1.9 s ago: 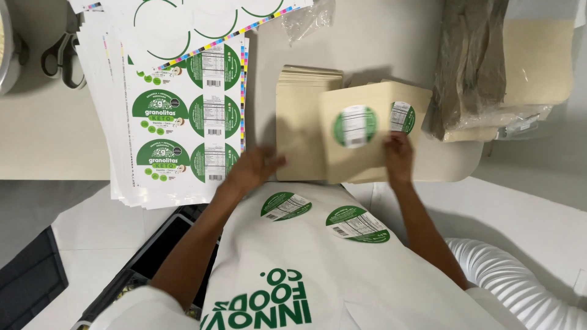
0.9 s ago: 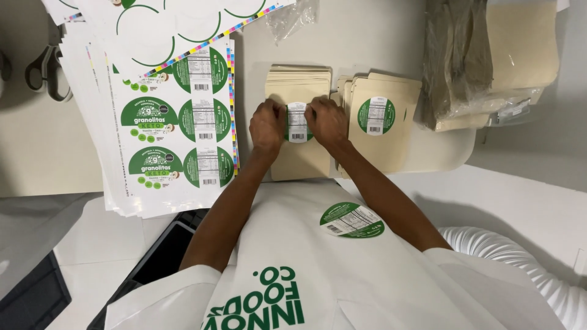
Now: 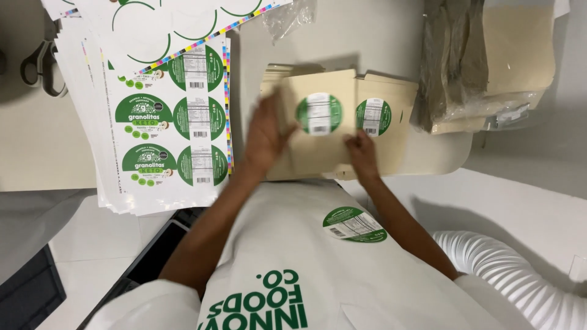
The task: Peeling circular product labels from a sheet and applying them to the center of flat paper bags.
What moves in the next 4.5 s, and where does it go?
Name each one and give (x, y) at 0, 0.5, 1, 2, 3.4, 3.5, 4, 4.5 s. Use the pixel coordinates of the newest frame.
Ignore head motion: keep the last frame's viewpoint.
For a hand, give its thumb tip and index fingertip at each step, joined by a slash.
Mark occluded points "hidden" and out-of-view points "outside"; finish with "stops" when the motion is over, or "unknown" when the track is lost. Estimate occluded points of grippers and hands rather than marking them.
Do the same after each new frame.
tan paper bag: (320, 124) (375, 119) (375, 119) (375, 119) hidden hidden hidden hidden
tan paper bag: hidden (302, 131) (302, 131) (320, 135) (376, 120) stops
round green nutrition label: (319, 115) (369, 108) (369, 108) (369, 108) hidden hidden hidden hidden
round green nutrition label: (354, 225) (319, 149) (292, 120) (310, 126) (372, 116) stops
round green nutrition label: (202, 165) (202, 165) (202, 165) (202, 165) (220, 169) (220, 170) (228, 165) (275, 284)
white sheet of green labels: (169, 119) (169, 119) (169, 119) (169, 119) (192, 132) (191, 134) (198, 128) (225, 120)
left hand: (300, 122)/(281, 88) (303, 137)/(305, 132) (279, 107)/(275, 110) (289, 125)/(274, 110) (225, 192)/(222, 179) (221, 192)/(222, 181) (209, 173)/(217, 168) (263, 308)/(300, 273)
right hand: (345, 136)/(347, 139) (360, 113)/(338, 127) (306, 105)/(311, 113) (339, 132)/(339, 120) (219, 190)/(219, 180) (219, 192)/(218, 181) (233, 167)/(238, 159) (268, 129)/(269, 122)

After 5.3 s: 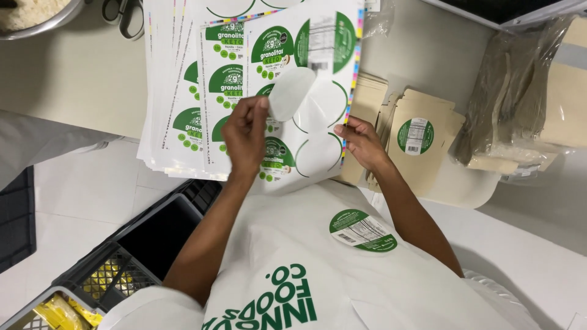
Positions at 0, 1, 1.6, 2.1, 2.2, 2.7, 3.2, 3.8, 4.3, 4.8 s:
tan paper bag: (367, 108) (367, 108) (367, 108) (367, 108) (367, 108) (367, 108) (367, 108) (367, 108) (365, 137) (433, 136)
round green nutrition label: (292, 93) (297, 200) (297, 200) (297, 200) (297, 200) (297, 200) (297, 200) (297, 200) (297, 200) (344, 144)
round green nutrition label: (325, 43) (346, 32) (317, 10) outside (174, 13) (339, 109) (350, 123) (339, 130) (356, 132) (433, 128)
white sheet of green labels: (298, 101) (320, 88) (301, 74) outside outside outside stops
left hand: (262, 102)/(269, 99) (338, 66)/(344, 50) (314, 39)/(313, 33) (117, 12)/(128, 26) (150, 36)/(152, 43) (349, 137)/(344, 95) (343, 105)/(336, 110) (327, 105)/(328, 87) (352, 103)/(349, 93) (336, 125)/(337, 121)
right hand: (335, 128)/(330, 117) (345, 72)/(339, 60) (332, 60)/(325, 49) (321, 25)/(326, 37) (317, 23)/(320, 29) (358, 91)/(352, 105) (370, 109)/(368, 128) (356, 119)/(366, 118) (371, 146)/(372, 148) (403, 129)/(387, 132)

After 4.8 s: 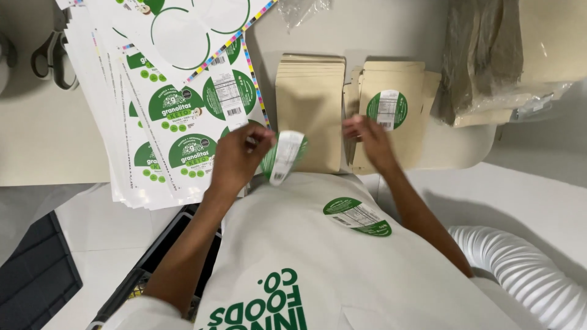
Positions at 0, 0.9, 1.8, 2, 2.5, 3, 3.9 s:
tan paper bag: (310, 121) (310, 121) (392, 111) (394, 116) (347, 153) (347, 153) hidden
round green nutrition label: (357, 216) (357, 216) (357, 216) (362, 211) (292, 133) (280, 145) (341, 94)
round green nutrition label: (284, 156) (306, 115) (390, 100) (395, 107) (344, 146) (344, 146) hidden
left hand: (273, 138)/(274, 133) (290, 95)/(291, 76) (358, 187)/(345, 179) (360, 195)/(360, 193) (281, 115)/(281, 117) (274, 124)/(282, 110) (255, 169)/(265, 134)
right hand: (357, 118)/(344, 123) (294, 129)/(291, 112) (409, 113)/(418, 113) (408, 116)/(423, 106) (318, 116)/(319, 131) (307, 132)/(314, 144) (402, 127)/(430, 115)

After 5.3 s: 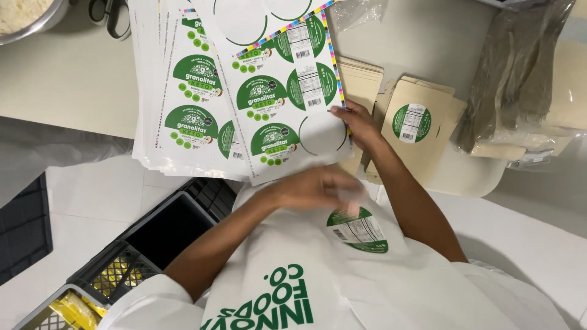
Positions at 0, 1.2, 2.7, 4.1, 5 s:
tan paper bag: (360, 99) (360, 99) (360, 99) (360, 99) (356, 119)
round green nutrition label: (358, 229) (368, 214) stops
round green nutrition label: (299, 39) (299, 39) outside (346, 115) (350, 116)
white sheet of green labels: (285, 93) (339, 90) outside outside outside
left hand: (352, 205)/(363, 188) (319, 147)/(321, 120) (79, 22)/(92, 24) (337, 97)/(329, 104) (339, 87)/(336, 75)
right hand: (331, 110)/(331, 102) (377, 78)/(374, 71) (331, 12)/(336, 21) (362, 99)/(363, 113) (371, 134)/(376, 128)

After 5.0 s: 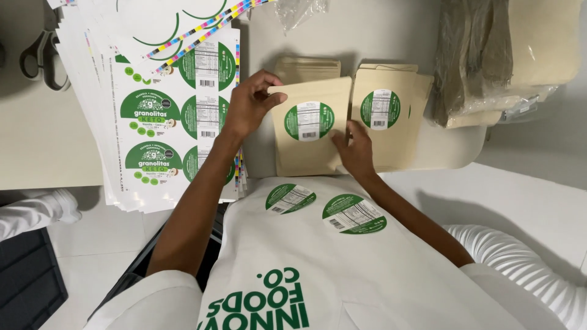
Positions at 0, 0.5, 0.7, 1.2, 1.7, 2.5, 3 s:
tan paper bag: (310, 126) (392, 118) (392, 118) (392, 118) (392, 118) hidden hidden
tan paper bag: hidden (306, 122) (306, 122) (306, 122) (306, 129) (388, 116) (388, 116)
round green nutrition label: (354, 214) (354, 214) (354, 214) (354, 214) (354, 214) (319, 139) (305, 117)
round green nutrition label: (291, 199) (287, 153) (306, 129) (304, 119) (304, 120) (385, 107) (385, 107)
round green nutrition label: (308, 121) (390, 109) (390, 109) (390, 109) (390, 109) hidden hidden
left hand: (286, 98)/(281, 87) (278, 135)/(275, 135) (290, 110)/(289, 111) (284, 108)/(284, 101) (281, 95)/(285, 87) (301, 122)/(298, 118) (290, 101)/(287, 103)
right hand: (335, 133)/(340, 126) (367, 118)/(366, 116) (320, 113)/(320, 125) (315, 101)/(321, 107) (309, 152)/(305, 134) (368, 103)/(340, 122) (319, 101)/(323, 113)

